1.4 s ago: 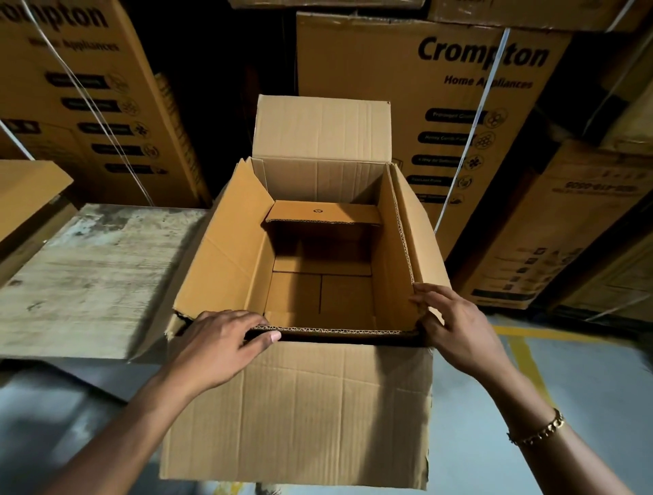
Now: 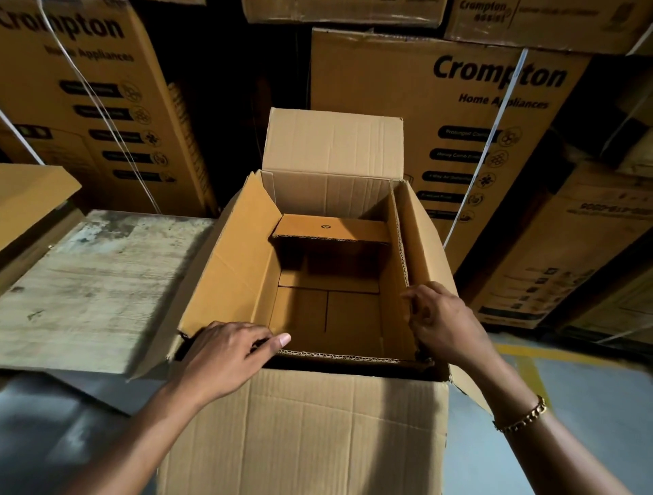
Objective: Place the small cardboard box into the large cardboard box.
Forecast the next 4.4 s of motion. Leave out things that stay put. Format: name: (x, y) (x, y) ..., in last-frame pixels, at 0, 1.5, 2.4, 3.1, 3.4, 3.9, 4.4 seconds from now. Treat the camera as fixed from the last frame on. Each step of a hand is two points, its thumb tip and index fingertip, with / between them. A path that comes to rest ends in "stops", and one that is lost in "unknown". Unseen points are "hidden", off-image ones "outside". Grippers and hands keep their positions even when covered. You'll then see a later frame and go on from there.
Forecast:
open brown cardboard box: (324, 286) (324, 288) (330, 275) stops
left hand: (286, 337)/(268, 360) (299, 254)/(297, 234) (311, 218)/(309, 185) (297, 193)/(295, 175) (295, 199)/(296, 182) (301, 199)/(299, 184) (301, 202)/(298, 188)
right hand: (410, 314)/(401, 294) (345, 254)/(353, 248) (364, 207)/(362, 181) (359, 202)/(360, 178) (360, 200)/(365, 179) (369, 200)/(376, 195) (371, 211)/(374, 187)

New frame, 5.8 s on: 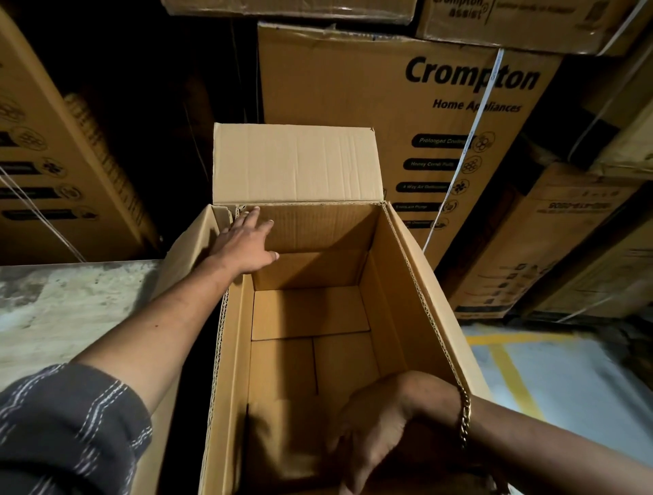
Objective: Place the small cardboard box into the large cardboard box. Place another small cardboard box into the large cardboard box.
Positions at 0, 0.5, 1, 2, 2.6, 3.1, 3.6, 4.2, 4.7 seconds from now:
open brown cardboard box: (321, 347) (320, 347) (317, 342) (322, 346) (325, 347) (324, 345) (333, 363) stops
left hand: (278, 253)/(270, 217) (277, 256)/(270, 219) (275, 259)/(268, 221) (283, 255)/(273, 216) (281, 257)/(275, 222) (284, 253)/(273, 215) (293, 282)/(268, 231) (142, 364)/(80, 266) unknown

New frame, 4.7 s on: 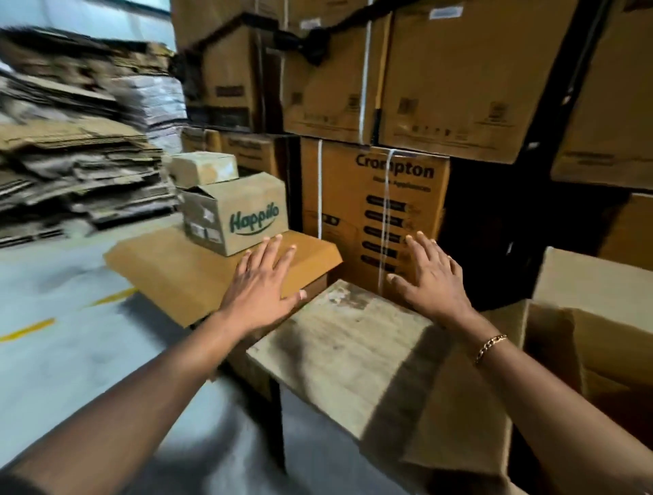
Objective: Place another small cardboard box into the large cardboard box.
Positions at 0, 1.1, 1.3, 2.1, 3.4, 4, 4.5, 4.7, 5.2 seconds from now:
Happilo cardboard box with labels: (235, 212) (235, 212) (235, 212) (238, 222) (309, 217) (442, 225) outside outside outside
left hand: (304, 288)/(292, 241) (144, 198)/(140, 199) (154, 191)/(154, 196) (191, 185)/(194, 196) (209, 187)/(233, 198) (299, 201)/(330, 207) (467, 189)/(479, 195) (543, 196)/(551, 201) outside
right hand: (389, 271)/(410, 233) (203, 196)/(220, 184) (206, 193)/(224, 185) (214, 185)/(227, 201) (241, 199)/(258, 206) (325, 222)/(372, 233) (631, 221)/outside outside outside

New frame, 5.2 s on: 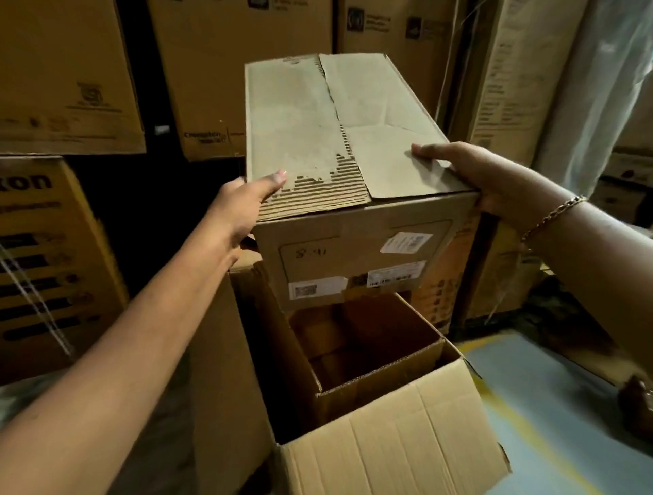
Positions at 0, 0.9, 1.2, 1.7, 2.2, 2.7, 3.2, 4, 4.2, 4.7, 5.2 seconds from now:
Happilo cardboard box with labels: (352, 189) (372, 238) (368, 246) (368, 256) (352, 264) (348, 299) (341, 299) (337, 314) (338, 310) (338, 310) (318, 319)
left hand: (286, 171)/(282, 186) (324, 199)/(325, 217) (326, 206)/(323, 225) (324, 215)/(319, 235) (302, 236)/(304, 253) (298, 282)/(304, 298) (314, 316)/(293, 317) (310, 354)/(298, 339) (338, 336)/(312, 314) (352, 309)/(327, 278) (283, 349)/(256, 334)
right hand: (410, 149)/(412, 169) (411, 176)/(409, 193) (407, 189)/(406, 206) (399, 200)/(403, 217) (386, 205)/(392, 222) (382, 247)/(390, 261) (383, 285)/(387, 291) (387, 318)/(388, 312) (364, 314)/(364, 290) (369, 305)/(353, 281) (355, 334)/(340, 320)

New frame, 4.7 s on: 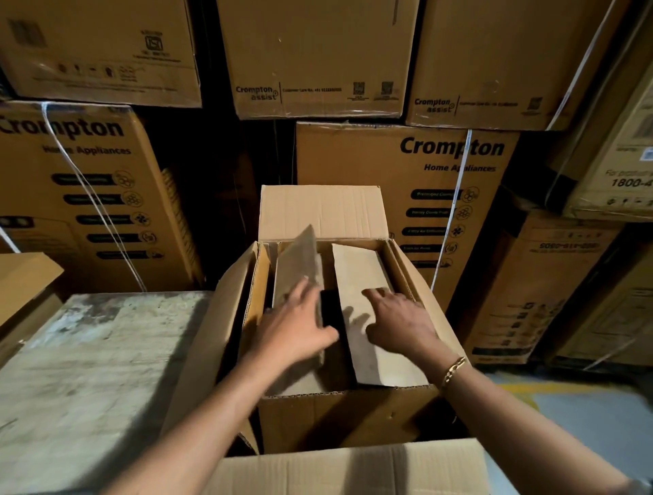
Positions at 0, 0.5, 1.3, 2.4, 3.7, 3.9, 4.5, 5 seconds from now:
Happilo cardboard box with labels: (332, 322) (309, 324) (339, 316) (339, 348) (326, 329) (326, 330) (333, 330) (340, 335)
left hand: (337, 330)/(322, 282) (251, 349)/(235, 322) (297, 344)/(295, 322) (333, 394)/(308, 366) (281, 317)/(261, 287) (280, 317)/(262, 286) (282, 317)/(263, 285) (283, 349)/(264, 313)
right hand: (371, 327)/(363, 291) (341, 358)/(334, 334) (431, 337)/(458, 313) (391, 381)/(398, 340) (352, 264)/(358, 240) (353, 264)/(358, 239) (387, 296)/(392, 262) (401, 357)/(407, 315)

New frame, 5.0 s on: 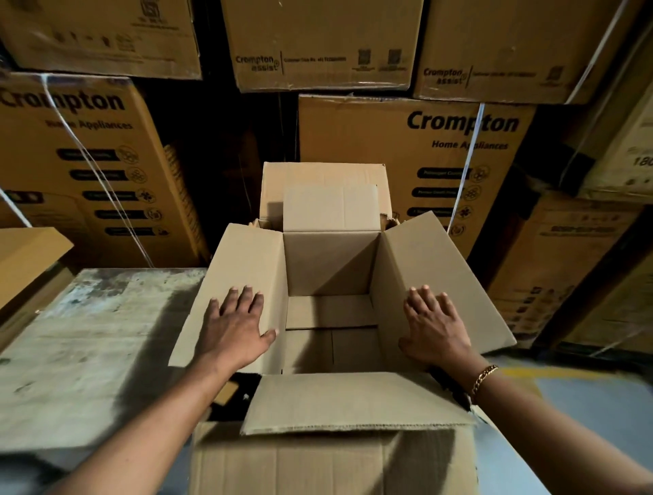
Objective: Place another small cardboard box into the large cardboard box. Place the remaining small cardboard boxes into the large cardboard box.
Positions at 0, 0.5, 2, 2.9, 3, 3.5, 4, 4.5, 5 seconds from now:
left hand: (278, 324)/(261, 288) (215, 306)/(192, 268) outside outside outside outside outside outside outside
right hand: (396, 335)/(405, 294) (322, 290)/(339, 251) outside outside outside outside outside outside outside

